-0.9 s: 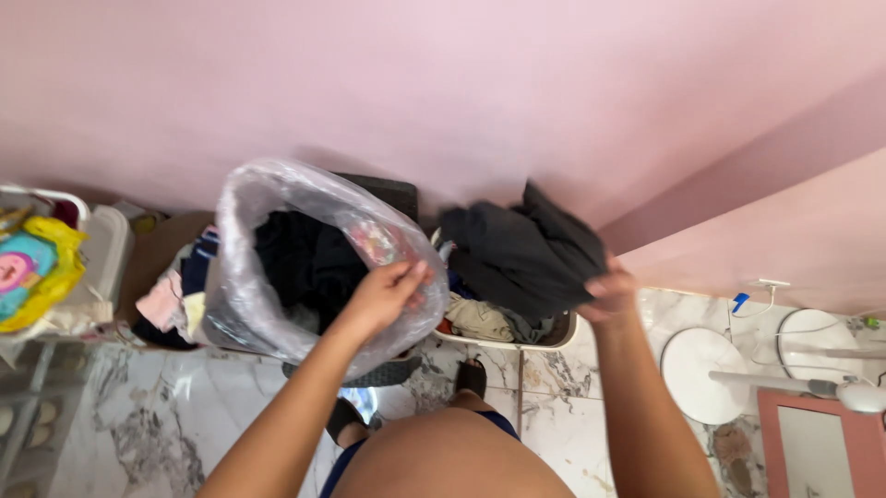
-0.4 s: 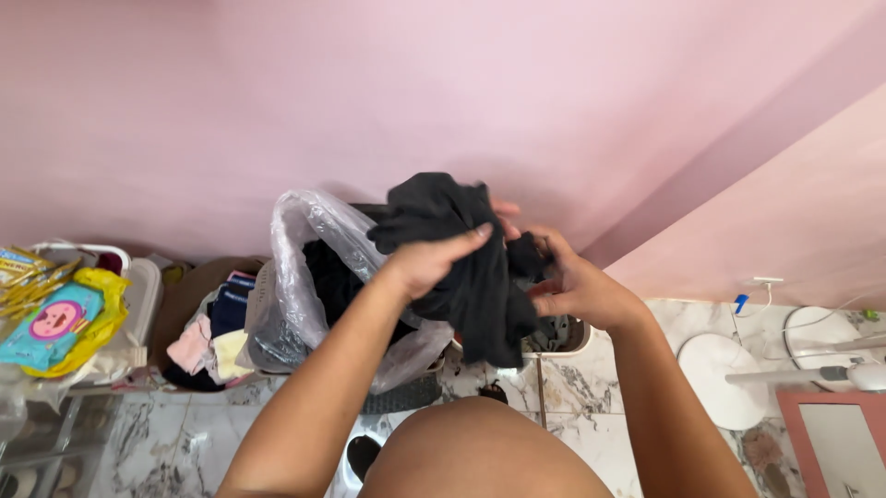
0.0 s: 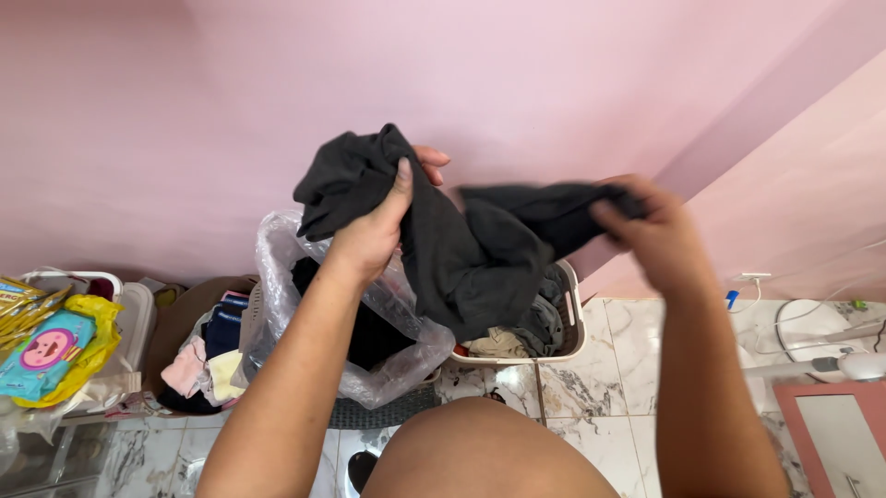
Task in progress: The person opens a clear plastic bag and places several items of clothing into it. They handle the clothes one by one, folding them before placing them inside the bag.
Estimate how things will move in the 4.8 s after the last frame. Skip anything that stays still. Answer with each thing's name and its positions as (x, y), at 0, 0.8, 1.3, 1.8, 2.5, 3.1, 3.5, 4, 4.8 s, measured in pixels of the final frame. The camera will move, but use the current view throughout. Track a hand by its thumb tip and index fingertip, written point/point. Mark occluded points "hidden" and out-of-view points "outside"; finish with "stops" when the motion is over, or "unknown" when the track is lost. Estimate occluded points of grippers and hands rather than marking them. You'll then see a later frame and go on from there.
black printed T-shirt: (464, 242) (523, 211) (558, 289) (540, 272) (526, 228) (548, 247) (581, 214) (507, 217) (377, 221)
left hand: (406, 159)/(445, 164) (446, 120)/(443, 106) (534, 219)/(535, 123) (590, 171)/(585, 187) (445, 152)/(440, 155) (584, 189)/(569, 151) (645, 139)/(637, 83) (362, 223)/(316, 172) (331, 225)/(354, 202)
right hand: (596, 207)/(595, 194) (664, 174)/(655, 165) (557, 199)/(557, 193) (550, 254)/(579, 196) (682, 201)/(676, 183) (616, 155)/(613, 134) (490, 254)/(507, 205) (555, 219)/(557, 175) (502, 242)/(474, 200)

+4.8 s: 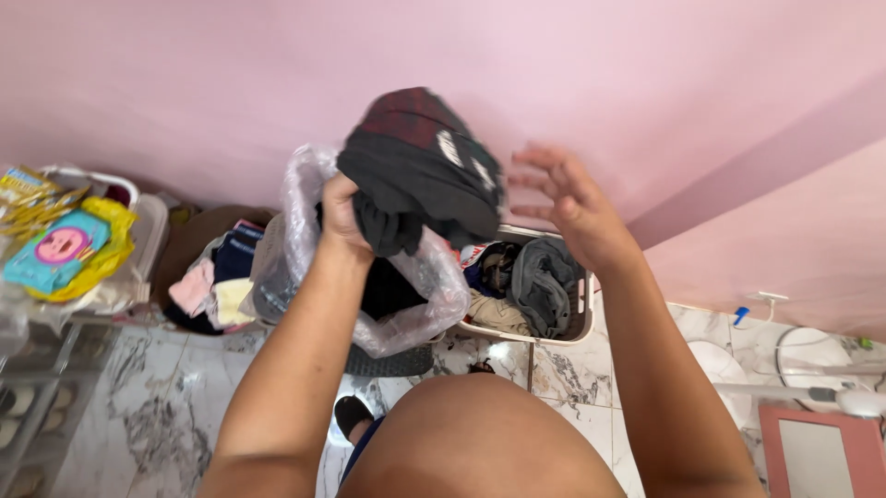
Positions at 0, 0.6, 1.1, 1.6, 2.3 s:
black printed T-shirt: (419, 169) (419, 193) (342, 282) (354, 278) (371, 276)
clear plastic bag: (377, 270) (377, 270) (343, 239) (349, 224) (381, 229)
left hand: (369, 165)/(396, 146) (362, 277)/(341, 260) (316, 320)/(284, 280) (337, 314)/(317, 258) (318, 304)/(305, 261)
right hand: (554, 213)/(527, 165) (428, 231)/(433, 188) (380, 311)/(358, 285) (368, 302)/(339, 294) (534, 261)/(533, 250)

